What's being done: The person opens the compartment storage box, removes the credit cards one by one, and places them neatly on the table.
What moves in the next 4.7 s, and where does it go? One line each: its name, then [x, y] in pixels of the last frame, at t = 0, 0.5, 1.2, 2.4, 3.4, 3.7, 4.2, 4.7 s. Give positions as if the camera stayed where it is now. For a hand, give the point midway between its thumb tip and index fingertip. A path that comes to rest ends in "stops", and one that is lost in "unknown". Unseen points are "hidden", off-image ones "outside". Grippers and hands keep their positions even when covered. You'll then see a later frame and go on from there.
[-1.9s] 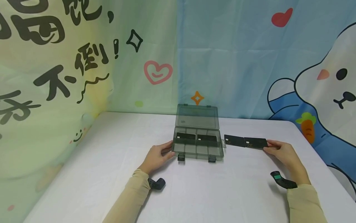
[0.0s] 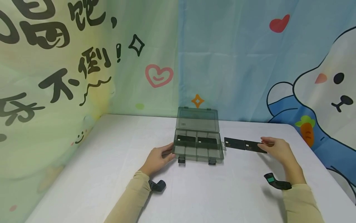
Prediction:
right hand: [261, 140] [239, 135] [204, 133] [197, 138] stops

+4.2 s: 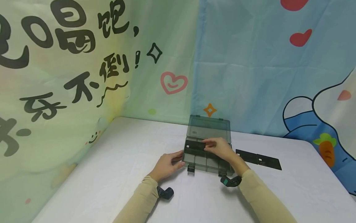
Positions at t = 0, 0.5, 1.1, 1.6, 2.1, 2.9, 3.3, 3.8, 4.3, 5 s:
black credit card: [196, 146] [196, 145] [196, 146] [197, 144] [198, 143] [199, 141] [201, 140] [207, 146] [218, 150] [226, 153]
right hand: [206, 144] [205, 145] [205, 145] [205, 142] [206, 141] [208, 138] [211, 137] [219, 142] [230, 146] [238, 150]

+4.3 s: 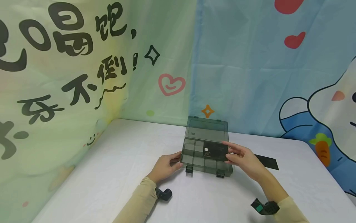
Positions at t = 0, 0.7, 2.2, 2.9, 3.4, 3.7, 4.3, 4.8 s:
black credit card: [216, 151] [223, 153] [266, 157] [272, 161] [271, 166] [270, 169] stops
right hand: [227, 147] [236, 150] [278, 154] [285, 159] [283, 164] [280, 164] [283, 167] [282, 168]

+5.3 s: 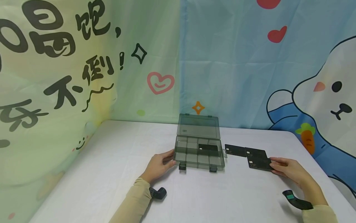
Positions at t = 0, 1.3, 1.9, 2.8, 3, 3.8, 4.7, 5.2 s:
right hand: [271, 159] [270, 162] [270, 163] [270, 163] [270, 163] [257, 153] [216, 143] [215, 146]

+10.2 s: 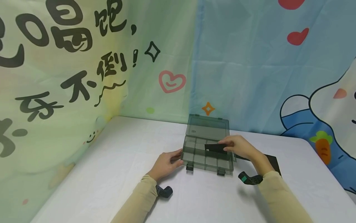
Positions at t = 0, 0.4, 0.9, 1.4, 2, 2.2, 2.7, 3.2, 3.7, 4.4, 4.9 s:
black credit card: [215, 147] [215, 148] [218, 145] [222, 147] [223, 148] [225, 148] [234, 148] [246, 153] [250, 156] [247, 161] [247, 162]
right hand: [224, 145] [224, 145] [228, 141] [232, 144] [233, 147] [235, 147] [245, 148] [257, 151] [261, 156] [258, 160] [257, 161]

